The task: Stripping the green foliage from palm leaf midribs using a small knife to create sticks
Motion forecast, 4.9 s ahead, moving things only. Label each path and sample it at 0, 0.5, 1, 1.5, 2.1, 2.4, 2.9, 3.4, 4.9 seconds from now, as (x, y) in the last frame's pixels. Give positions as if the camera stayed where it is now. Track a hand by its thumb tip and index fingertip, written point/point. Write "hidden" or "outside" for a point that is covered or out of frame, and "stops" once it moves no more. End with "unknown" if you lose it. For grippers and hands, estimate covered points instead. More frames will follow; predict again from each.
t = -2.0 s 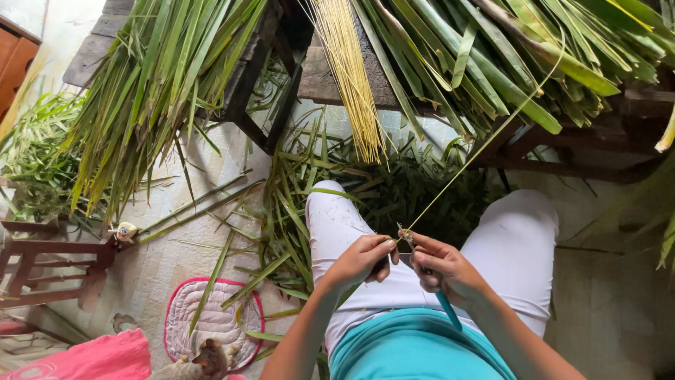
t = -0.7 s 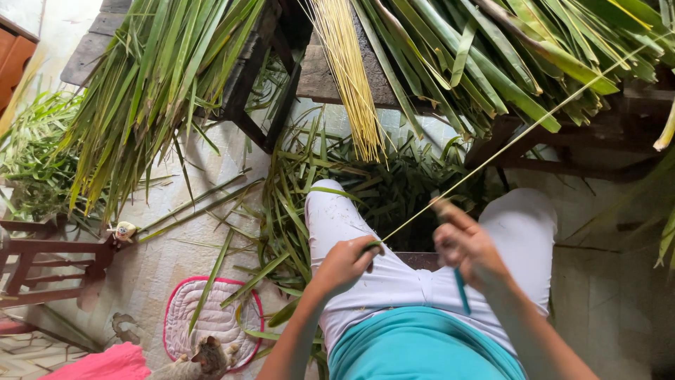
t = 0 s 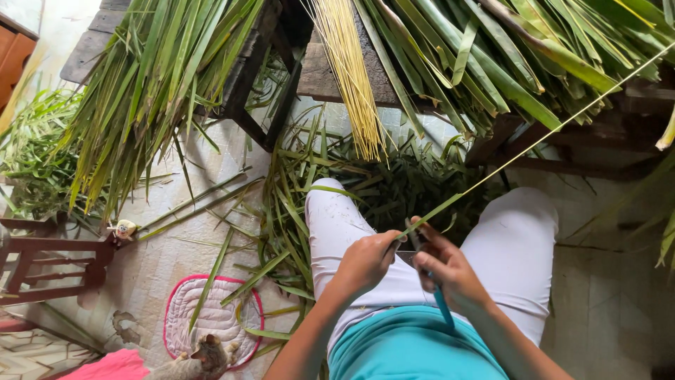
small knife with teal handle: (432, 280) (427, 282) (428, 273) (438, 262) (479, 225) (430, 272) (458, 249) (456, 254) (426, 282)
palm leaf midrib: (527, 150) (527, 150) (527, 141) (509, 128) (522, 133) (505, 119) (517, 123) (496, 141) (502, 123)
left hand: (395, 247)/(400, 242) (398, 245)/(402, 221) (401, 241)/(401, 236) (397, 244)/(403, 233) (386, 247)/(390, 241) (402, 235)/(403, 235) (393, 245)/(399, 248) (391, 243)/(399, 256) (396, 241)/(396, 246)
right hand: (419, 259)/(413, 220) (415, 256)/(409, 221) (419, 249)/(411, 221) (427, 236)/(423, 213) (474, 200)/(476, 173) (416, 247)/(411, 218) (450, 218)/(444, 188) (449, 225)/(437, 199) (414, 256)/(407, 232)

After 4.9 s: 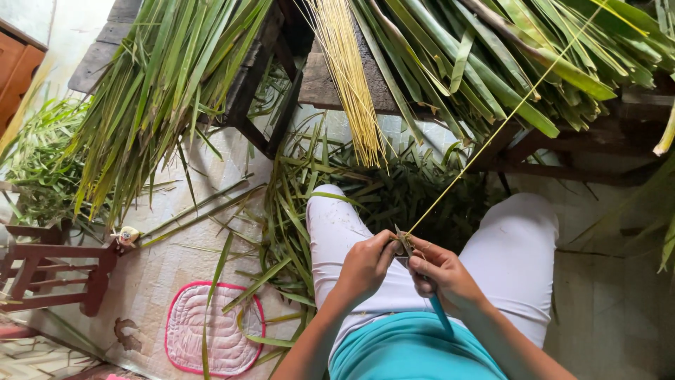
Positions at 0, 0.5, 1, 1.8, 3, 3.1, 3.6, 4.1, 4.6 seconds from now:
small knife with teal handle: (426, 285) (474, 247) (485, 240) (472, 257) (438, 275) (427, 282) (424, 279) (428, 272) (454, 251)
palm leaf midrib: (500, 127) (511, 156) (515, 162) (523, 146) (521, 138) (524, 142) (527, 150) (525, 143) (511, 139)
left hand: (396, 243)/(397, 249) (389, 258)/(391, 258) (375, 252)/(379, 253) (386, 259)/(393, 255) (390, 247)/(396, 241) (397, 244)/(402, 232) (403, 249)/(408, 236) (407, 246)/(411, 242) (402, 245)/(406, 247)
right hand: (414, 259)/(407, 235) (470, 216)/(460, 189) (482, 209)/(471, 185) (468, 222)/(457, 194) (426, 253)/(418, 216) (414, 264)/(408, 223) (415, 255)/(407, 224) (418, 255)/(409, 230) (445, 226)/(443, 203)

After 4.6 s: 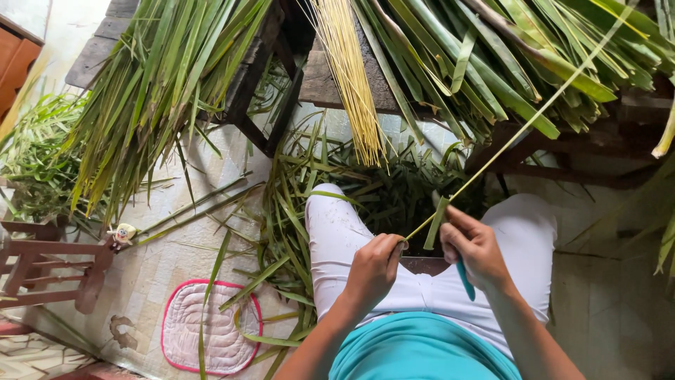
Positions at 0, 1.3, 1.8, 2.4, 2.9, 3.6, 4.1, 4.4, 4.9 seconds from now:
small knife with teal handle: (455, 251) (459, 247) (473, 240) (472, 243) (437, 278) (443, 279) (435, 282) (479, 249) (443, 283)
palm leaf midrib: (514, 139) (505, 124) (518, 146) (522, 139) (519, 137) (521, 139) (520, 137) (522, 159) (528, 161)
left hand: (403, 244)/(407, 247) (397, 241)/(404, 250) (396, 247)/(397, 250) (411, 255)/(404, 256) (400, 241)/(404, 257) (402, 241)/(407, 249) (400, 246)/(402, 247) (388, 255)/(392, 253) (393, 253)/(400, 240)
right hand: (446, 226)/(444, 203) (448, 220)/(443, 194) (470, 213)/(461, 186) (468, 216)/(456, 191) (425, 258)/(412, 229) (431, 254)/(417, 230) (424, 255)/(412, 230) (474, 219)/(459, 196) (429, 258)/(410, 234)

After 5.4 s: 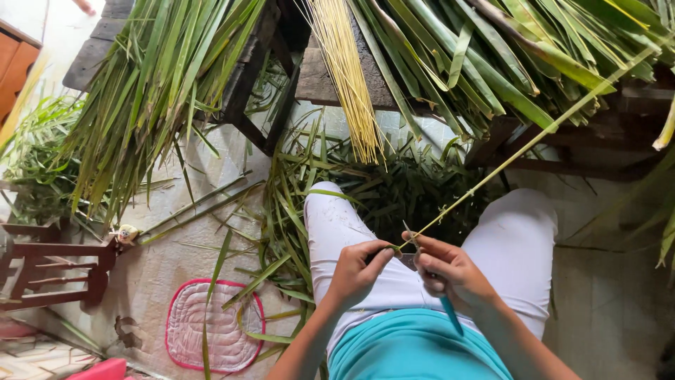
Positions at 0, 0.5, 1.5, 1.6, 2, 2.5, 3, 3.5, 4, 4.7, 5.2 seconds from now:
small knife with teal handle: (435, 283) (439, 277) (488, 234) (474, 248) (437, 265) (446, 261) (440, 255) (449, 240) (451, 232) (426, 267) (450, 245)
palm leaf midrib: (519, 153) (523, 146) (382, 180) (327, 191) (353, 243) (404, 238) (413, 239) (416, 247) (413, 258) (403, 240) (405, 242)
left hand: (390, 253)/(396, 256) (383, 256)/(391, 257) (392, 232)/(398, 232) (382, 223)/(392, 222) (380, 240)/(386, 233) (413, 251)/(415, 219) (418, 236)/(426, 249) (416, 248)/(422, 257) (410, 260)/(422, 262) (404, 246)/(410, 246) (401, 250)/(409, 246)
right hand: (424, 257)/(413, 232) (428, 250)/(417, 225) (493, 208)/(493, 177) (472, 224)/(470, 192) (431, 244)/(421, 216) (439, 243)/(429, 218) (429, 252)/(437, 210) (443, 241)/(463, 186) (442, 236)/(437, 203) (413, 257)/(407, 223) (438, 223)/(432, 198)

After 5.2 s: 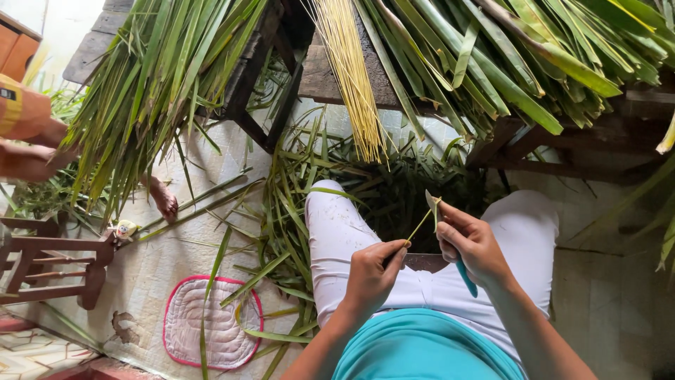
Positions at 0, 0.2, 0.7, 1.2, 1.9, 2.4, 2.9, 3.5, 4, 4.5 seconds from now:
small knife with teal handle: (451, 246) (443, 242) (447, 243) (441, 254) (447, 257) (434, 271) (451, 239) (433, 269) (472, 243) (453, 256)
palm leaf midrib: (406, 242) (404, 240) (400, 235) (405, 237) (405, 236) (408, 238) (401, 248) (404, 238) (390, 247) (399, 246)
left hand: (402, 250)/(410, 246) (400, 248)/(406, 244) (400, 238)/(402, 238) (405, 238)/(409, 242) (404, 242)/(408, 244) (410, 244)/(419, 247) (399, 255)/(404, 257) (400, 247)/(405, 245) (386, 255)/(388, 247) (395, 255)/(397, 248)
right hand: (439, 224)/(434, 198) (434, 220)/(430, 196) (439, 221)/(443, 191) (431, 232)/(423, 210) (436, 231)/(429, 210) (423, 251)/(414, 227) (443, 215)/(437, 195) (421, 249)/(412, 228) (466, 213)/(451, 187) (444, 232)/(427, 211)

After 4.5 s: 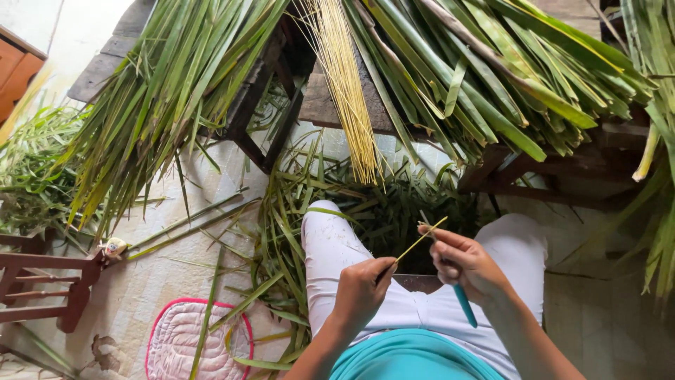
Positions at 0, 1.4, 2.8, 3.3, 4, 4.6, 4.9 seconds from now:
small knife with teal handle: (449, 271) (426, 295) (459, 269) (469, 247) (464, 264) (463, 256) (457, 263)
palm leaf midrib: (397, 261) (398, 254) (390, 259) (397, 258) (397, 257) (354, 219) (355, 138)
left hand: (393, 270)/(395, 263) (395, 263)/(395, 259) (390, 267)/(393, 263) (394, 268)/(400, 262) (392, 267)/(399, 265) (382, 224)/(382, 229) (381, 167)/(381, 168)
right hand: (440, 247)/(423, 227) (411, 277)/(400, 246) (447, 243)/(442, 212) (467, 222)/(457, 198) (453, 239)/(444, 206) (454, 232)/(449, 211) (447, 240)/(442, 222)

